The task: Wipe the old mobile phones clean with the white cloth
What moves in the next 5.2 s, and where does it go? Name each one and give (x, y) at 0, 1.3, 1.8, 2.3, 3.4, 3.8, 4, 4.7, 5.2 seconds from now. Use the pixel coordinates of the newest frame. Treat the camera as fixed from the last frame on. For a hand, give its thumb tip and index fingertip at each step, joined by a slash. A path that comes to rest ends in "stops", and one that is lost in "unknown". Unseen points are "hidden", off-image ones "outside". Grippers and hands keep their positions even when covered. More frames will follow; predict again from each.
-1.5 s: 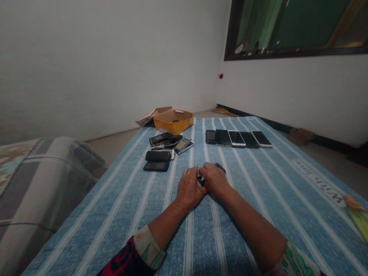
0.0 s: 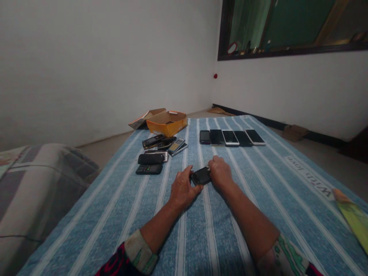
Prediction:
small white cloth: (209, 169) (199, 182) (198, 185) (213, 173) (207, 176) (207, 176) (208, 177) (208, 177) (197, 185)
left hand: (199, 186)/(193, 167) (197, 186)/(196, 169) (197, 188)/(196, 169) (201, 187)/(195, 169) (202, 192)/(197, 170) (201, 190)/(198, 169) (201, 191)/(197, 169) (202, 193)/(197, 177) (197, 191)/(197, 177)
right hand: (210, 167)/(208, 169) (205, 186)/(201, 187) (202, 187)/(198, 187) (217, 178)/(212, 177) (210, 173)/(209, 176) (202, 176)/(201, 178) (208, 173)/(207, 176) (211, 178)/(208, 178) (198, 187)/(196, 186)

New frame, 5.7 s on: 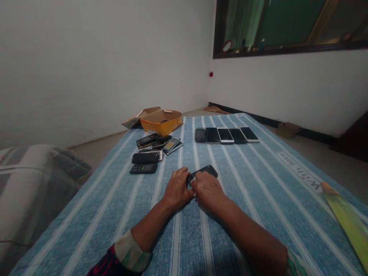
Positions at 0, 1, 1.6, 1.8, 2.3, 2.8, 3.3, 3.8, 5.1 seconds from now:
black mobile phone: (202, 172) (202, 177) (202, 179) (202, 179) (197, 179) (192, 180) (204, 179) stops
small white cloth: (193, 183) (215, 169) (211, 174) (212, 174) (201, 181) (196, 185) (217, 169) hidden (212, 172)
left hand: (190, 190)/(193, 176) (198, 190)/(194, 176) (196, 190)/(195, 175) (196, 189)/(193, 174) (194, 186)/(194, 177) (194, 180)/(196, 178) (194, 177)/(195, 185) stops
right hand: (195, 189)/(193, 188) (219, 169)/(214, 166) (215, 171)/(213, 172) (215, 171)/(213, 172) (204, 174)/(201, 176) (197, 177)/(197, 179) (219, 170)/(216, 173) (199, 177)/(199, 181) (214, 172)/(211, 174)

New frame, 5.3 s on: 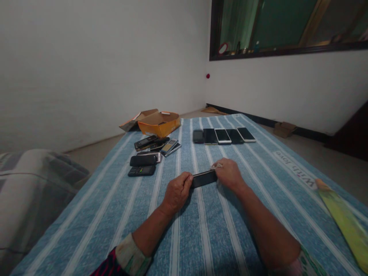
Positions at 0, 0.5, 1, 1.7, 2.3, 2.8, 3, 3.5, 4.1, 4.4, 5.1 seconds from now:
black mobile phone: (203, 179) (203, 178) (204, 174) (187, 183) (188, 183) (192, 180) (187, 184) (189, 183) (191, 179) stops
small white cloth: (216, 166) (220, 174) (224, 165) (191, 180) (194, 180) (200, 177) (191, 185) (195, 183) (201, 177) (199, 177) (201, 174)
left hand: (192, 177)/(192, 184) (190, 177)/(192, 183) (193, 176)/(196, 178) (186, 178)/(192, 169) (189, 175)/(193, 170) (189, 175)/(193, 173) (188, 175)/(193, 173) (188, 176)/(193, 175) (187, 175)/(192, 172) (187, 176)/(192, 173) (184, 174)/(187, 169)
right hand: (216, 169)/(212, 171) (219, 176)/(211, 172) (218, 170)/(213, 164) (195, 177)/(188, 178) (197, 180)/(186, 174) (201, 175)/(192, 168) (194, 179)/(186, 172) (192, 179)/(185, 173) (199, 174)/(192, 166) (195, 176)/(189, 168) (202, 175)/(193, 168)

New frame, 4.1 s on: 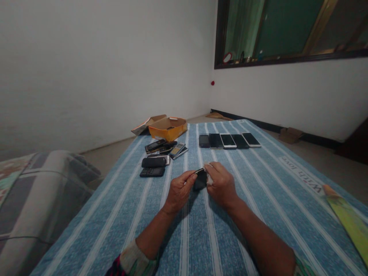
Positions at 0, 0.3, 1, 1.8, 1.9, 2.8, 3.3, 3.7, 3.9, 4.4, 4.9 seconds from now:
black mobile phone: (200, 179) (199, 180) (199, 178) (194, 179) (193, 179) (206, 180) (205, 180) (205, 179) (200, 182) (205, 179) (199, 182)
small white cloth: (209, 178) (207, 178) (209, 175) (202, 183) (201, 185) (195, 193) (195, 192) (193, 194) (203, 191) (193, 194) (202, 192)
left hand: (197, 175)/(201, 173) (196, 176)/(200, 174) (193, 174)/(196, 171) (190, 181)/(193, 173) (188, 183)/(192, 174) (196, 186)/(199, 183) stops
right hand: (207, 175)/(201, 167) (204, 176)/(198, 169) (210, 176)/(201, 169) (202, 181)/(194, 169) (202, 183)/(193, 170) (200, 187)/(195, 184) (201, 187)/(196, 184) (198, 188)/(195, 182) (206, 183)/(203, 180) (199, 188)/(195, 181) (207, 183)/(204, 179)

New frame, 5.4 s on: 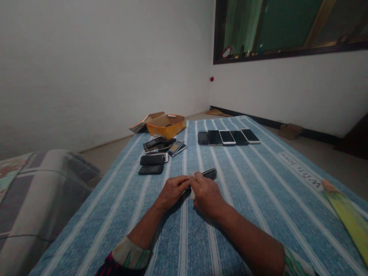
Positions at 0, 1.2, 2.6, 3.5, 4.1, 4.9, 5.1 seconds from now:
black mobile phone: (204, 176) (198, 181) (199, 176) (193, 181) (191, 182) (193, 177) (192, 177)
small white cloth: (193, 192) (205, 178) (213, 169) (201, 182) (197, 192) (204, 173) (204, 175)
left hand: (193, 182)/(196, 181) (193, 181)/(196, 180) (192, 186)/(198, 180) (190, 177)/(195, 171) (191, 177)/(196, 175) (190, 175)/(193, 171) (188, 175)/(191, 170)
right hand: (198, 188)/(192, 180) (209, 178)/(204, 173) (211, 170)/(201, 163) (201, 176)/(194, 168) (194, 185)/(187, 175) (203, 175)/(196, 165) (202, 178)/(196, 172)

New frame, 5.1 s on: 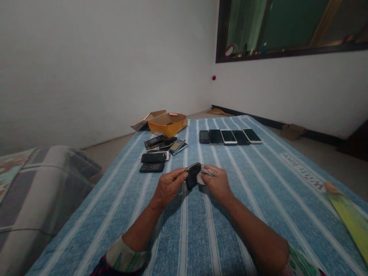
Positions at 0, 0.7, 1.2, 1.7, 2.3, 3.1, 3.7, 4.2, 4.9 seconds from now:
small white cloth: (205, 174) (203, 180) (203, 180) (204, 174) (205, 172) (203, 179) (211, 176) (209, 182) (199, 187)
left hand: (189, 173)/(192, 169) (187, 173)/(190, 169) (186, 172)/(189, 169) (187, 173)/(190, 169) (188, 173)/(191, 170) (184, 171)/(187, 167) (187, 174)/(190, 169) (193, 178)/(195, 174) (193, 178)/(196, 177)
right hand: (203, 177)/(196, 171) (203, 184)/(198, 183) (203, 182)/(197, 180) (203, 178)/(195, 172) (202, 175)/(197, 165) (199, 182)/(195, 178) (206, 178)/(203, 176) (211, 177)/(206, 178) (203, 182)/(198, 179)

